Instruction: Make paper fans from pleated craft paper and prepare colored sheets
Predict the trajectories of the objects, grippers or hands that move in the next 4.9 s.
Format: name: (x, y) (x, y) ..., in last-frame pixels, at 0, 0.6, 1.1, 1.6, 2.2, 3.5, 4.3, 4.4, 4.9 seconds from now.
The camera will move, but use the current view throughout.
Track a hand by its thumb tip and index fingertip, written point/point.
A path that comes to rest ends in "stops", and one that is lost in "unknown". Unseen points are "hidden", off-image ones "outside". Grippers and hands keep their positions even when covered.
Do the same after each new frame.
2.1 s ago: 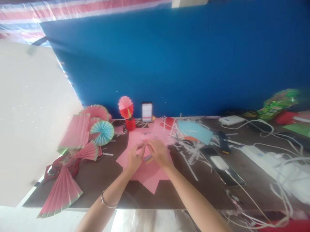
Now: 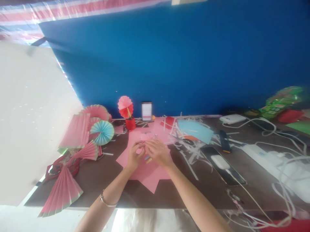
pink pleated paper fan with rainbow rim: (144, 140) (144, 140) (142, 138) (140, 138) (139, 138) (139, 138) (148, 149) (151, 150) (142, 140)
white tape backing strip: hidden hidden (153, 140) (156, 140) (158, 139) (174, 131) hidden hidden hidden
left hand: (144, 148)/(146, 146) (144, 148)/(146, 146) (140, 144)/(141, 144) (137, 142)/(137, 143) (138, 142)/(138, 143) (130, 139)/(130, 140) (143, 146)/(145, 141) (144, 148)/(143, 142) (137, 141)/(136, 139)
right hand: (148, 146)/(143, 145) (148, 146)/(143, 145) (155, 140)/(152, 140) (163, 136)/(160, 137) (164, 134)/(163, 136) (172, 135)/(174, 132) (156, 139)/(152, 141) (157, 139)/(153, 140) (156, 140)/(154, 138)

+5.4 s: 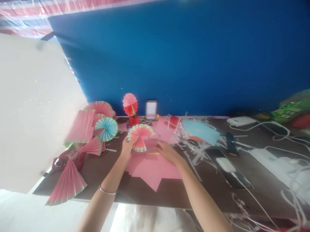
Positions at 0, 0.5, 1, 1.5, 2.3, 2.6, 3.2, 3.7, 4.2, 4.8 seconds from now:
blue craft stick: (153, 146) (153, 139) (152, 139) stops
right hand: (156, 148)/(155, 148) (158, 141)/(151, 140) (156, 142)/(150, 139) (155, 143)/(150, 142) (155, 142)/(152, 144) (154, 142)/(155, 143) (156, 141)/(156, 137) (156, 141)/(157, 141) (156, 141)/(156, 140) (156, 143)/(156, 143)

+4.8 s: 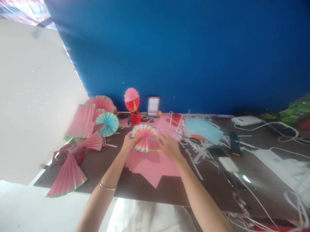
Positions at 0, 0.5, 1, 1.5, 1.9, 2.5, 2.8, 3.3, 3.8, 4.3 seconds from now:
yellow craft stick: (155, 151) (155, 151) (155, 151) (155, 151) (153, 147) (151, 140) stops
left hand: (142, 136)/(139, 132) (147, 141)/(143, 135) (148, 141)/(145, 135) (140, 135)/(136, 132) (137, 133)/(134, 129) (137, 132)/(135, 128) (138, 132)/(135, 128) (139, 132)/(135, 128) stops
right hand: (157, 140)/(158, 140) (154, 141)/(153, 142) (154, 143)/(152, 144) (155, 142)/(154, 142) (153, 145)/(156, 149) (151, 141)/(148, 139) (152, 140)/(147, 137) (151, 140)/(146, 138) (150, 141)/(146, 139) (149, 142)/(145, 140)

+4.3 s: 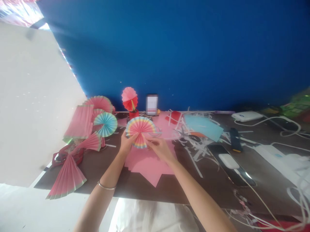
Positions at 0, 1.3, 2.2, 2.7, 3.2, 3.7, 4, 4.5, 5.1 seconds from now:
yellow craft stick: (148, 141) (152, 154) (156, 156) (152, 145) (149, 139) (148, 137) (148, 137) (150, 135) (153, 134)
left hand: (138, 133)/(134, 128) (140, 134)/(134, 129) (143, 136)/(138, 131) (144, 136)/(139, 132) (140, 134)/(135, 131) (137, 132)/(132, 130) (137, 132)/(132, 129) (138, 132)/(133, 128) (138, 133)/(134, 128)
right hand: (146, 141)/(143, 139) (146, 142)/(144, 138) (147, 139)/(145, 138) (150, 141)/(146, 139) (149, 141)/(147, 143) (150, 141)/(148, 144) (152, 140)/(147, 138) (154, 138)/(154, 139) (156, 137)/(156, 135)

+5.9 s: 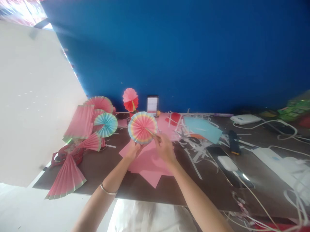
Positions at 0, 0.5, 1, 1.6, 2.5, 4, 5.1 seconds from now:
pink pleated paper fan with rainbow rim: (143, 128) (140, 126) (149, 126) (152, 122) hidden (159, 127) (92, 125)
yellow craft stick: (152, 134) (148, 143) (147, 145) (147, 137) hidden (147, 135) (89, 136)
left hand: (142, 143)/(143, 128) (144, 136)/(144, 134) (150, 143)/(150, 138) (148, 141)/(150, 141) unknown
right hand: (156, 138)/(154, 136) (153, 137)/(153, 134) (155, 136)/(154, 132) (157, 134)/(159, 131) (155, 137)/(156, 135) unknown

